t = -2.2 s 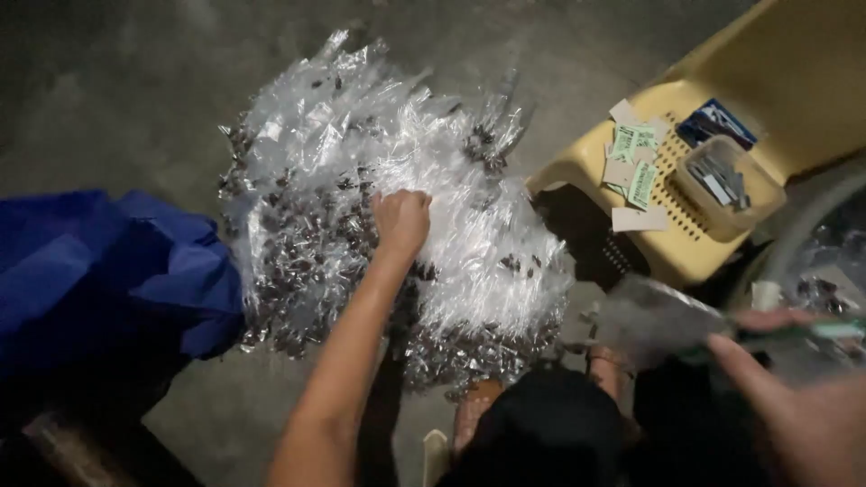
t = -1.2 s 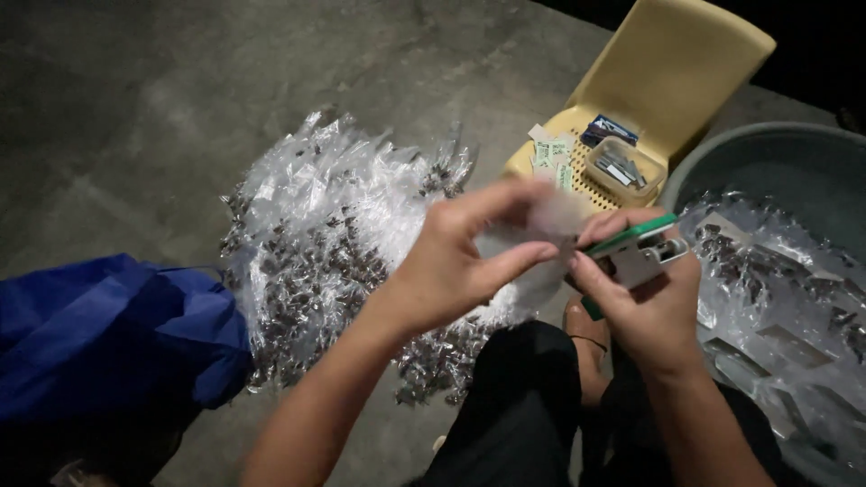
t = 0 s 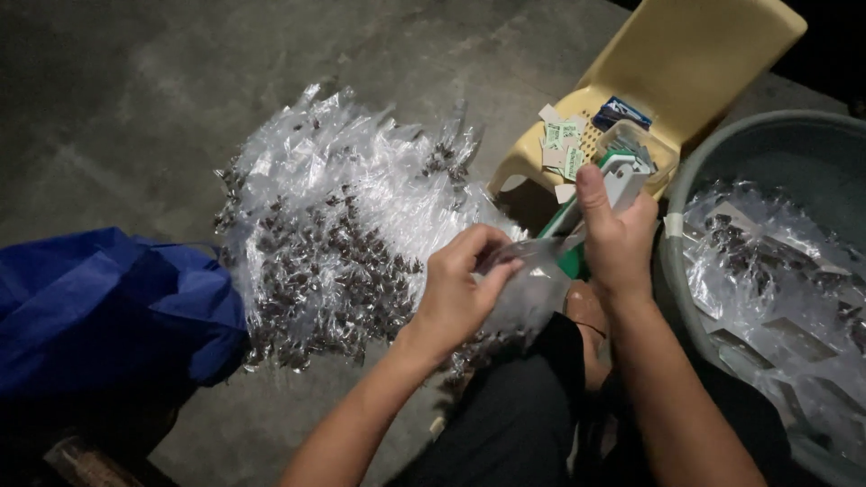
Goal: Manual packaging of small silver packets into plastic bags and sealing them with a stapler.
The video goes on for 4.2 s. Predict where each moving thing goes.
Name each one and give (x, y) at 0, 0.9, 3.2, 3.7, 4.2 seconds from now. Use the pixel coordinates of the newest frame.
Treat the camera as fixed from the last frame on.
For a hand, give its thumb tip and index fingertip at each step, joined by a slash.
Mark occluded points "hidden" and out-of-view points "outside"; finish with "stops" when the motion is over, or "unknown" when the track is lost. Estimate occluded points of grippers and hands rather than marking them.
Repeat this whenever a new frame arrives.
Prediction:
green and white stapler: (605, 200) (612, 259) hidden (865, 472) (862, 411)
label card with clear packets: (525, 277) (526, 272) outside hidden hidden
left hand: (523, 266)/(513, 251) (514, 264)/(482, 248) (540, 240)/(548, 222) (552, 216)/(555, 203) (576, 201)/(575, 203)
right hand: (586, 170)/(588, 199) (557, 281)/(572, 267) outside outside/(864, 454) (826, 410)/(827, 400)

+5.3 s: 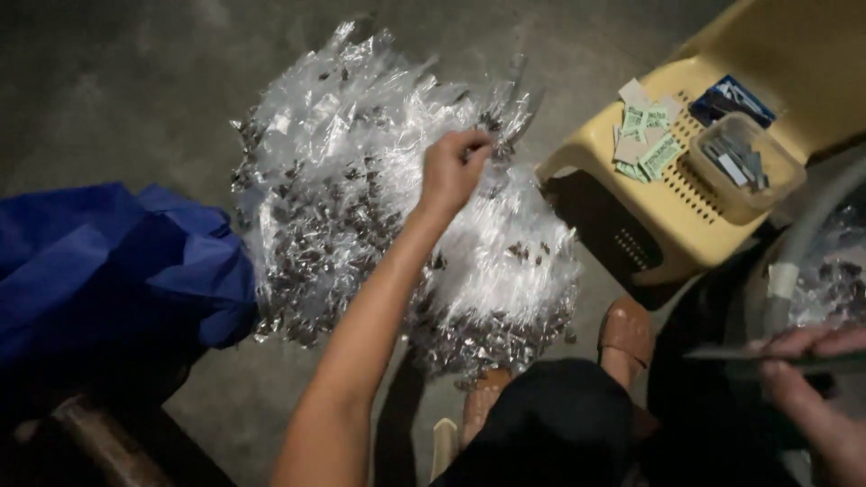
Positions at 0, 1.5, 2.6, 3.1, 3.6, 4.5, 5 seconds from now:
green and white stapler: (825, 360) (838, 427) (783, 322) (841, 396) (784, 350) (778, 359) (792, 385)
label card with clear packets: (728, 353) (705, 474) (631, 331) (730, 359) (656, 326) (649, 421) (604, 438)
left hand: (494, 154)/(499, 147) (655, 413)/(711, 452) (637, 337)/(641, 307) (436, 205)/(438, 199) (460, 206)/(444, 202) (658, 376)/(661, 364) (600, 443)/(604, 334)
right hand: (773, 361)/(808, 343) (701, 388)/(768, 392) (698, 319)/(722, 302) (795, 377)/(817, 392) (698, 339)/(724, 328) (663, 365)/(709, 338) (659, 367)/(702, 360)

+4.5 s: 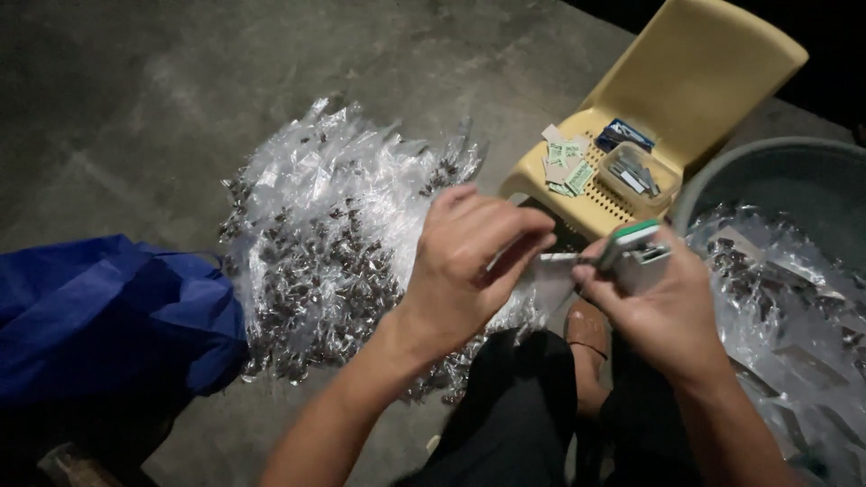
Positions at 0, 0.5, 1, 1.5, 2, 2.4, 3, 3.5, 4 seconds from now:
green and white stapler: (635, 253) (639, 260) (646, 266) (597, 227) (671, 253) (714, 298) (726, 317) (733, 317) (613, 277)
label card with clear packets: (552, 271) (526, 275) (535, 276) (545, 274) (545, 286) (627, 301) (620, 321) (613, 317) (533, 276)
left hand: (554, 246)/(551, 233) (526, 283)/(518, 220) (525, 300)/(538, 254) (535, 288)/(532, 271) (533, 285)/(536, 269) (459, 187)/(464, 188) (408, 223)/(419, 206) (406, 223)/(410, 217) (454, 199)/(458, 191)
right hand: (575, 275)/(597, 249) (570, 271)/(592, 259) (573, 273)/(603, 257) (571, 195)/(567, 228) (618, 261)/(622, 250) (667, 301)/(690, 293) (665, 323)/(694, 309) (668, 319)/(700, 314) (569, 282)/(591, 265)

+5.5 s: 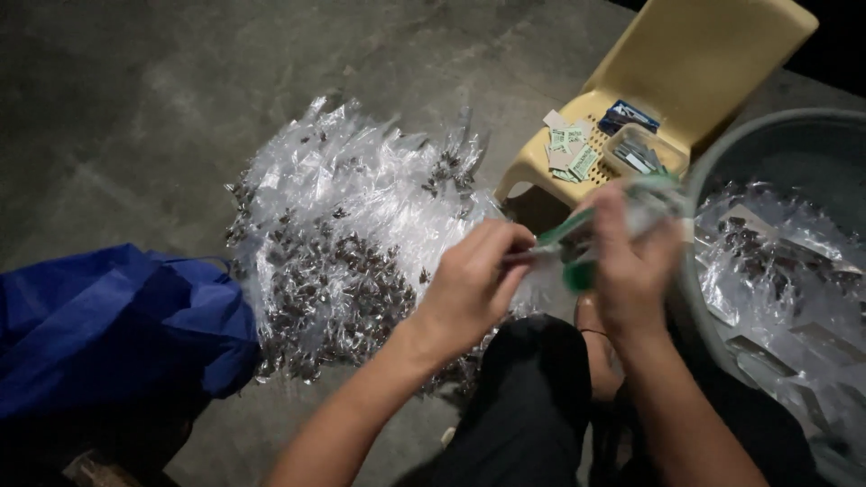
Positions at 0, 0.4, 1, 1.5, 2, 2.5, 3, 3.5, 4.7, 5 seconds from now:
green and white stapler: (622, 223) (605, 200) (666, 212) (611, 247) (627, 248) (629, 245) (632, 247) (620, 252) outside (800, 287)
label card with clear packets: (539, 264) (533, 266) (522, 267) (540, 247) (556, 226) (558, 241) (558, 242) (550, 232) outside (846, 234)
left hand: (533, 265)/(540, 245) (530, 270)/(518, 254) (517, 272)/(503, 256) (568, 312)/(493, 202) (573, 258)/(516, 180) (542, 257)/(528, 241) (564, 283)/(538, 191) (482, 173)/(508, 166) (539, 308)/(551, 293) (553, 295)/(557, 280)
right hand: (592, 187)/(592, 211) (588, 169)/(589, 197) (614, 198)/(618, 203) (560, 257)/(582, 244) (581, 245)/(601, 236) (593, 253)/(608, 245) (578, 261)/(598, 252) (572, 277)/(595, 266) outside (814, 296)/(820, 291)

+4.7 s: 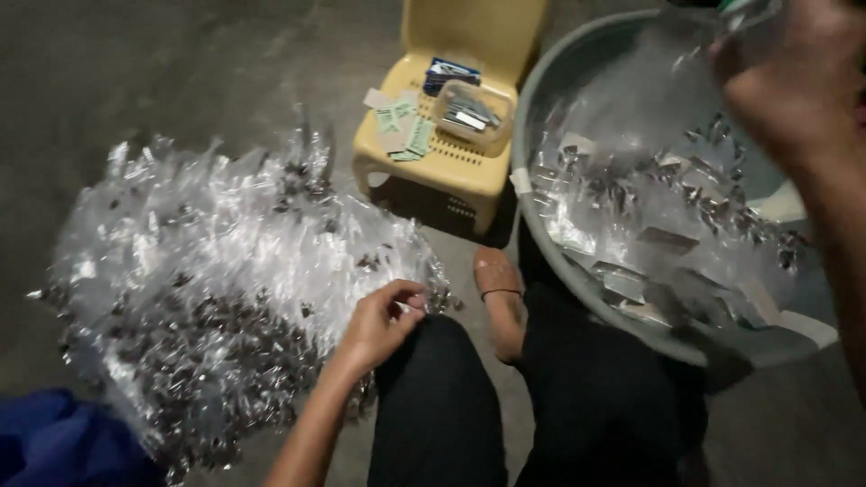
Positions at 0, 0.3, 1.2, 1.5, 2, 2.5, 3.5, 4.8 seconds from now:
green and white stapler: (747, 19) (640, 198) (604, 241) (680, 207) (660, 218) (554, 224) (536, 215) (529, 221)
label card with clear packets: (649, 81) (659, 138) hidden hidden hidden hidden hidden hidden
green printed label card: (421, 137) (421, 137) (421, 137) (428, 126) (405, 85) (492, 243) (466, 242) (367, 281)
left hand: (418, 312)/(425, 291) (430, 291)/(431, 273) (411, 144)/(407, 126) (429, 150)/(417, 125) (408, 99)/(403, 99) (480, 269)/(470, 251) (354, 269)/(336, 266) (369, 291)/(340, 267)
right hand: (717, 35)/(748, 2) (653, 202)/(655, 197) (593, 251)/(601, 238) (644, 212)/(653, 198) (661, 193)/(656, 199) (518, 241)/(516, 227) (495, 239)/(504, 211) (463, 204)/(477, 196)

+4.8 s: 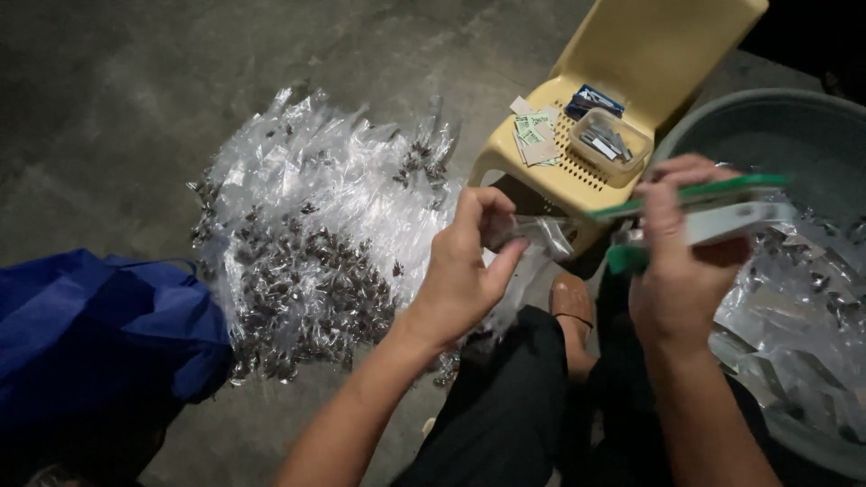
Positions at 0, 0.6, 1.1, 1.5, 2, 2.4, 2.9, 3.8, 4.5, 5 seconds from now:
green and white stapler: (704, 216) (646, 209) (726, 295) (704, 256) (575, 184) (606, 185) (597, 200) (584, 213) (680, 253) (683, 257)
green printed label card: (528, 233) (527, 254) (655, 307) (606, 260) (503, 191) (503, 209) (502, 215) (524, 254) (558, 210) (625, 231)
left hand: (522, 243)/(511, 215) (526, 257)/(516, 249) (412, 193)/(420, 190) (388, 209)/(395, 207) (482, 235)/(475, 218) (486, 218)/(480, 166) (472, 235)/(480, 221) (523, 252)/(519, 242) (537, 212)/(549, 192) (393, 227)/(390, 232)
right hand: (643, 189)/(660, 185) (616, 191)/(603, 198) (698, 295)/(695, 289) (656, 258)/(672, 247) (535, 191)/(558, 181) (546, 200)/(554, 191) (540, 205)/(561, 194) (613, 168)/(574, 194) (647, 226)/(654, 201) (659, 242)/(675, 228)

